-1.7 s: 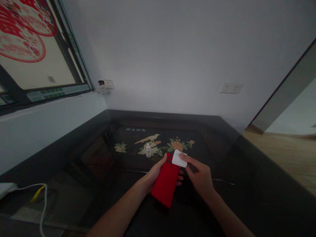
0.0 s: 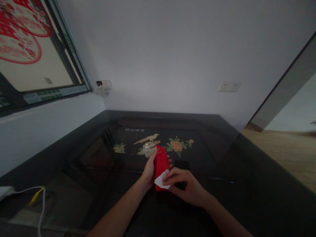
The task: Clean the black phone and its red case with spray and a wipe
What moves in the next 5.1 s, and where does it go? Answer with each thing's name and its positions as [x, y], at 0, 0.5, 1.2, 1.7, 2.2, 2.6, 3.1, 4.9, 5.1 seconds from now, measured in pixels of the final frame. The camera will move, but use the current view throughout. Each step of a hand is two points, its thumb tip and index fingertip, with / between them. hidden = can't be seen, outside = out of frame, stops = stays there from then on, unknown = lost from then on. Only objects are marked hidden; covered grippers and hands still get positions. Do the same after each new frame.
red phone case: [161, 167] [157, 174] [166, 184] [166, 188] stops
black smartphone: [183, 167] [183, 167] [183, 167] [183, 167] [183, 167] [183, 167] [190, 176] hidden [175, 166]
white folded wipe: [163, 180] [181, 174] [191, 155] [193, 155] [195, 153] [196, 153] [196, 152] [174, 168] [170, 183]
left hand: [156, 149]/[167, 155] [160, 150]/[163, 154] [170, 161]/[159, 156] [170, 161]/[158, 158] [183, 167]/[169, 160] [195, 176]/[177, 162] [193, 173]/[178, 164] unknown
right hand: [168, 188]/[162, 186] [183, 167]/[181, 167] [194, 152]/[192, 151] [195, 152]/[194, 151] [198, 150]/[196, 150] [200, 149]/[197, 149] [199, 149]/[197, 149] [179, 173]/[172, 169] [177, 187]/[170, 184]

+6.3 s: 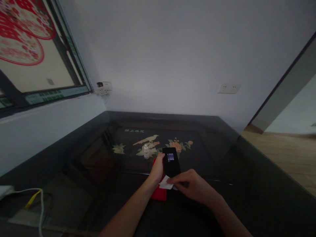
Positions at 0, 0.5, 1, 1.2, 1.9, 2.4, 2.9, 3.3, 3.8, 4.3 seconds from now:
black smartphone: [172, 167] [169, 167] [167, 168] [169, 170] [171, 175] [166, 167] [171, 174] [172, 174] [169, 173] [170, 169]
white folded wipe: [166, 183] [182, 174] [188, 156] [188, 157] [175, 159] [171, 207] [189, 153] [173, 164] [176, 208] [189, 160]
left hand: [165, 153]/[169, 153] [170, 155]/[169, 154] [170, 154]/[173, 158] [169, 153]/[177, 159] [169, 153]/[182, 159] [160, 149]/[173, 153] [169, 153]/[180, 160] [168, 152]/[177, 157] [166, 151]/[172, 157] [166, 153]/[171, 158]
right hand: [174, 187]/[166, 184] [184, 168]/[182, 167] [191, 154]/[192, 153] [191, 154]/[191, 153] [180, 169]/[173, 163] [171, 194]/[170, 192] [192, 155]/[192, 154] [177, 172]/[174, 169] [178, 202]/[176, 198] [191, 158]/[192, 157]

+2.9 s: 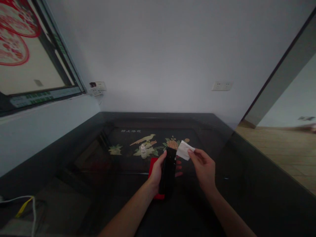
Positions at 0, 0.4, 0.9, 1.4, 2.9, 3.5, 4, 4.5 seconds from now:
white folded wipe: [185, 151] [170, 162] [174, 206] [185, 158] [184, 184] [173, 192] [174, 201] [197, 176]
left hand: [166, 152]/[177, 158] [165, 151]/[174, 155] [163, 150]/[169, 155] [163, 152]/[168, 156] [161, 150]/[166, 158] [160, 150]/[165, 157] [161, 150]/[166, 158] [164, 151]/[168, 159]
right hand: [188, 152]/[189, 151] [174, 170]/[171, 167] [176, 199]/[173, 195] [188, 155]/[188, 154] [194, 195]/[187, 191] [179, 201]/[170, 198] [184, 209]/[176, 207] [207, 185]/[201, 179]

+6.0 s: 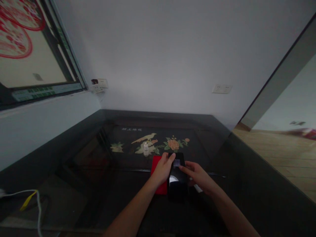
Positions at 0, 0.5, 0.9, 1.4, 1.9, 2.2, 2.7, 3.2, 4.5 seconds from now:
left hand: [175, 153]/[173, 159] [173, 157]/[172, 154] [173, 165]/[173, 156] [188, 203]/[184, 158] [185, 206]/[182, 158] stops
right hand: [178, 166]/[178, 167] [180, 166]/[179, 169] [179, 168]/[179, 169] [179, 167]/[182, 156] [180, 164]/[181, 157] [181, 162]/[181, 158] [184, 162]/[182, 159] [186, 164]/[181, 159] [189, 158]/[187, 159]

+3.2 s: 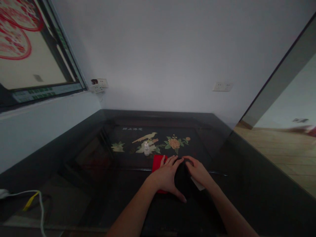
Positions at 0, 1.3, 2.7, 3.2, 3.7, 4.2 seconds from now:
red phone case: [157, 164] [157, 164] [157, 164] [157, 164] [159, 174] [162, 175]
black smartphone: [182, 179] [182, 179] [182, 179] [182, 179] [175, 175] [179, 176]
right hand: [187, 163]/[182, 158] [190, 156]/[188, 158] [201, 167]/[203, 166] [176, 164]/[184, 157] [171, 169]/[179, 155] [173, 168]/[181, 156]

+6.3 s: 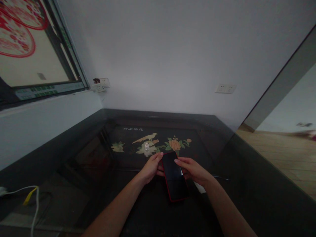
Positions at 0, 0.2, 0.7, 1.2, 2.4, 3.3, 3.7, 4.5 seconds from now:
red phone case: [174, 178] [174, 178] [172, 179] [173, 173] [174, 163] [175, 162] [176, 166] [175, 177]
black smartphone: [174, 176] [174, 176] [172, 178] [173, 173] [174, 162] [175, 161] [176, 166] [175, 177]
left hand: [164, 153]/[167, 157] [166, 153]/[166, 158] [167, 155]/[166, 160] [167, 155]/[167, 161] [181, 187]/[179, 170] [179, 185]/[178, 176] [177, 166]/[174, 166] [167, 161]/[168, 158]
right hand: [174, 161]/[171, 162] [175, 162]/[171, 163] [175, 158]/[172, 160] [177, 155]/[175, 157] [181, 152]/[180, 154] [182, 151]/[182, 153] [181, 152]/[180, 153] [176, 160]/[175, 158]

